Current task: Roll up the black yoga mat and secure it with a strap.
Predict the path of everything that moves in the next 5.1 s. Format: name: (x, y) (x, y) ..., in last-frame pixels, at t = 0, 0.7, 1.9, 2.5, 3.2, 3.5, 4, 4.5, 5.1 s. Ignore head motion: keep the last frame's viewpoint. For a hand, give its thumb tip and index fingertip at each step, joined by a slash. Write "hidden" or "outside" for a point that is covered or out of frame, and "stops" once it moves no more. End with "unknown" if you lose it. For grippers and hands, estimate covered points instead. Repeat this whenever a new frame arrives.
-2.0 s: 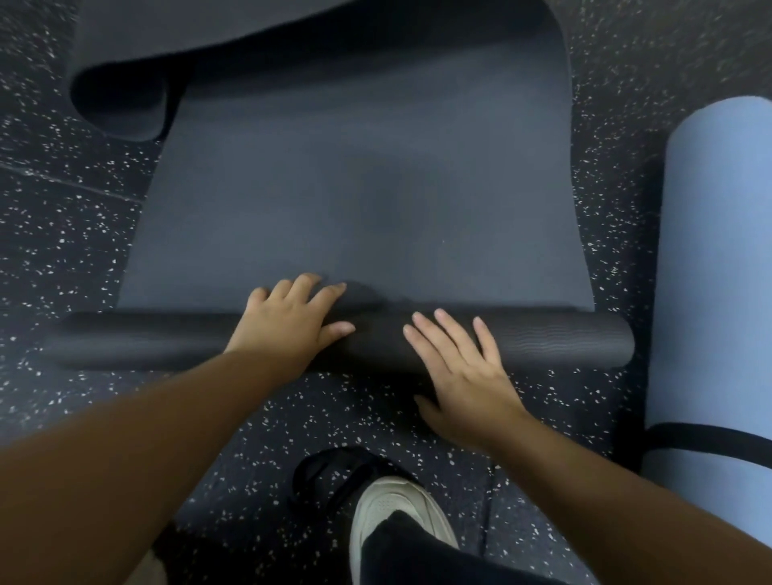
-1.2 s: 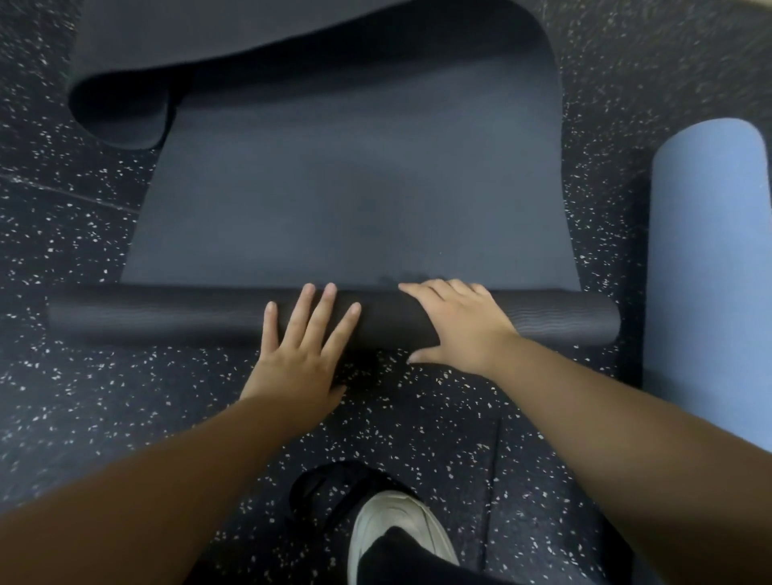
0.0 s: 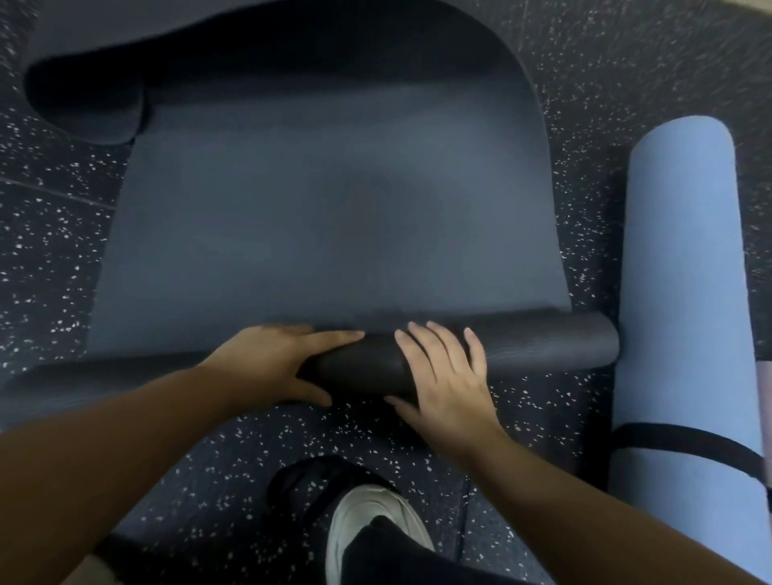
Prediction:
black yoga mat: (338, 241) (336, 237) (342, 216) (341, 199) (331, 213) (331, 238) (335, 249) (331, 235) (331, 220)
left hand: (338, 398)/(366, 322) (324, 379)/(337, 343) (335, 320)/(337, 285) (335, 326)/(340, 231) (290, 331)/(304, 266) (290, 369)/(310, 304) (320, 378)/(325, 307) (328, 351)/(341, 295) (284, 271)/(257, 252)
right hand: (389, 396)/(404, 327) (375, 350)/(387, 313) (387, 339)/(407, 263) (408, 307)/(408, 230) (403, 343)/(414, 282) (399, 383)/(413, 321) (398, 368)/(413, 322) (400, 309)/(427, 270) (394, 336)/(385, 288)

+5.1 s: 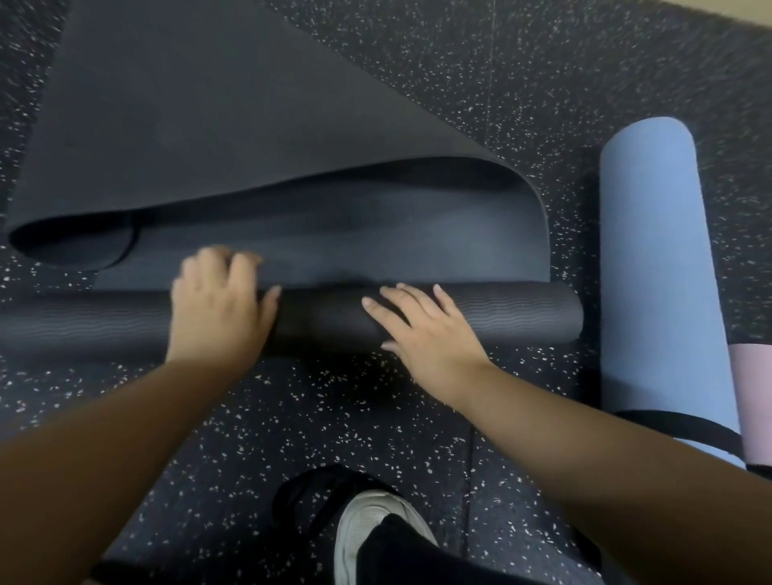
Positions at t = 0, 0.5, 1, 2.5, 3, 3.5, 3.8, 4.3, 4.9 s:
black yoga mat: (320, 235) (322, 229) (327, 225) (332, 261) (328, 242) (328, 228) (327, 222) (328, 214) (323, 266)
left hand: (276, 288)/(249, 271) (241, 235)/(212, 190) (331, 347)/(345, 280) (303, 413)/(343, 331) (317, 355)/(327, 300) (329, 369)/(338, 279) (342, 347)/(336, 262) (325, 327)/(346, 257) (328, 391)/(349, 313)
right hand: (387, 343)/(376, 297) (388, 345)/(376, 297) (386, 327)/(381, 288) (369, 424)/(371, 355) (363, 331)/(365, 287) (368, 326)/(378, 292) (408, 373)/(393, 291) (416, 358)/(402, 272) (371, 394)/(395, 329)

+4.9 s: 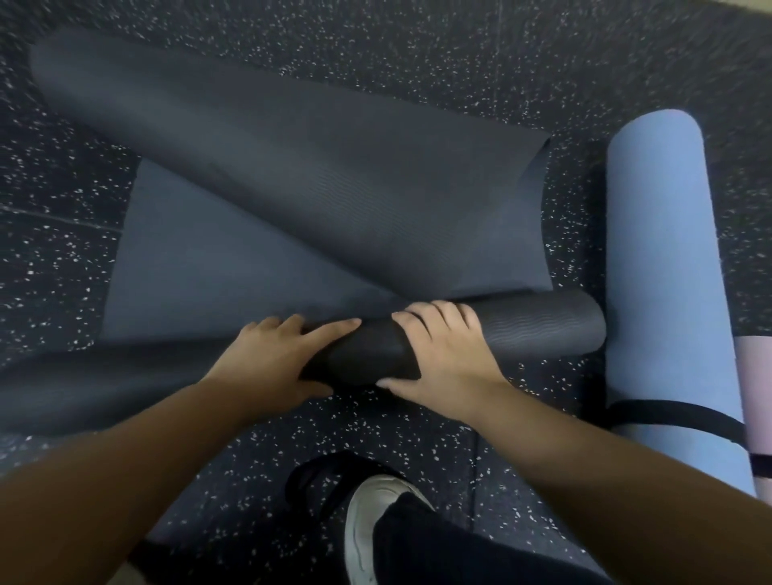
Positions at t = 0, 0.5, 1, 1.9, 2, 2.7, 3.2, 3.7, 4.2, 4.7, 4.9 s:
black yoga mat: (332, 259) (334, 258) (331, 243) (337, 228) (337, 227) (342, 226) (339, 294) (338, 289) (342, 238) (343, 227) (348, 222)
left hand: (338, 380)/(358, 305) (320, 381)/(347, 314) (334, 344)/(334, 307) (335, 321)/(345, 278) (344, 338)/(344, 282) (332, 319)/(349, 251) (325, 405)/(352, 325) (344, 337)/(351, 304) (342, 333)/(350, 282) (336, 283)/(337, 251) (336, 291)/(351, 262)
right hand: (379, 383)/(402, 320) (362, 375)/(401, 279) (369, 310)/(402, 257) (391, 333)/(387, 250) (391, 331)/(386, 248) (415, 321)/(409, 249) (410, 397)/(396, 316) (403, 345)/(408, 277) (406, 298)/(425, 241) (394, 345)/(394, 272) (397, 343)/(393, 257)

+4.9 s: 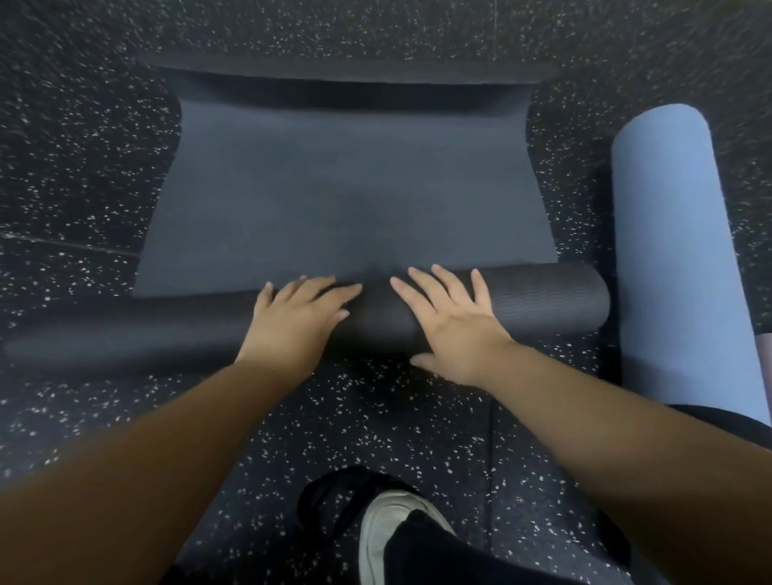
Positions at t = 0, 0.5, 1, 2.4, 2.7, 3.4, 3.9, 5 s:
black yoga mat: (350, 235) (350, 220) (350, 218) (362, 267) (360, 260) (373, 245) (369, 237) (357, 292)
left hand: (341, 305)/(355, 275) (332, 355)/(334, 260) (318, 321)/(339, 246) (358, 349)/(367, 295) (367, 383)/(362, 274) (372, 342)/(384, 265) (360, 314)/(389, 237) (345, 376)/(381, 320)
right hand: (405, 354)/(397, 268) (433, 325)/(418, 244) (461, 332)/(432, 241) (389, 330)/(399, 271) (398, 307)/(414, 267) (431, 341)/(436, 258) (445, 318)/(451, 260) (428, 311)/(433, 288)

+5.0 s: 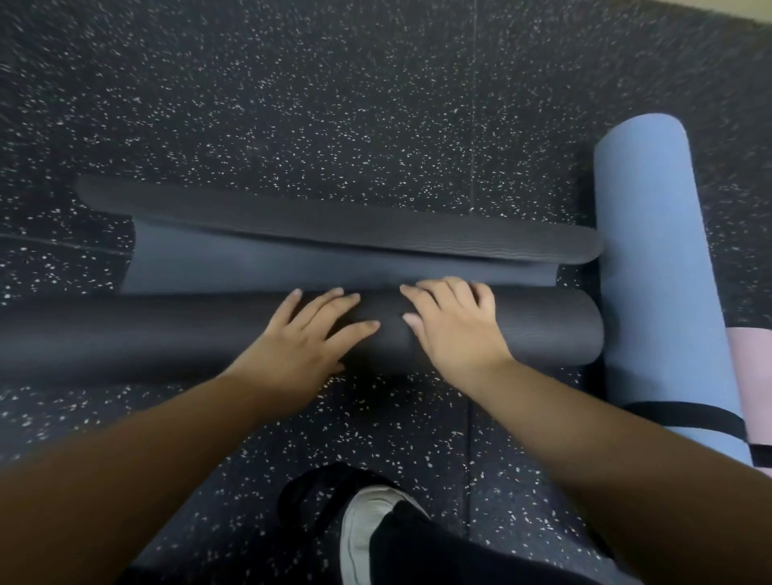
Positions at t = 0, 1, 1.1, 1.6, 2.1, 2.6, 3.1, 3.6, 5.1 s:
black yoga mat: (338, 289) (359, 266) (362, 263) (358, 249) (382, 250) (392, 254) (379, 92) hidden hidden
left hand: (326, 374)/(362, 317) (315, 267)/(363, 221) (319, 264)/(361, 212) (340, 269)/(371, 211) (379, 271)/(384, 218) (416, 299)/(446, 204) (391, 180)/(386, 2) unknown
right hand: (408, 308)/(413, 285) (448, 325)/(454, 269) (447, 317)/(453, 260) (464, 252)/(460, 237) (459, 265)/(459, 234) (455, 290)/(481, 258) (477, 135)/(513, 66) unknown

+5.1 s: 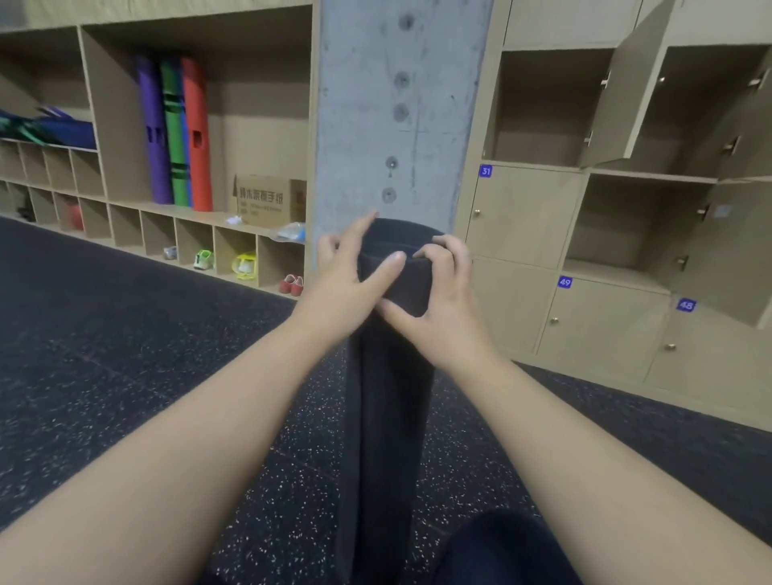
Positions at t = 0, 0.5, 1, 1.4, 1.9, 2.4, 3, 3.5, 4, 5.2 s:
black yoga mat: (388, 392) (390, 432) (391, 449) (388, 461) (379, 459) (389, 430) (448, 369) (364, 451) (347, 472) (419, 389)
black elastic strap: outside outside outside outside outside outside outside outside outside (476, 420)
left hand: (398, 251)/(376, 200) (398, 315)/(375, 283) (401, 328)/(392, 296) (395, 325)/(377, 297) (397, 361)/(381, 311) (444, 357)/(411, 304) (480, 365)/(481, 323) (417, 472)/(448, 457) (399, 523)/(440, 503) (440, 419)/(438, 364)
right hand: (376, 299)/(414, 255) (372, 362)/(414, 302) (372, 378)/(426, 309) (376, 361)/(413, 309) (374, 371)/(406, 325) (398, 349)/(438, 303) (451, 494)/(475, 446) outside/(432, 559) outside (480, 417)/(481, 397)

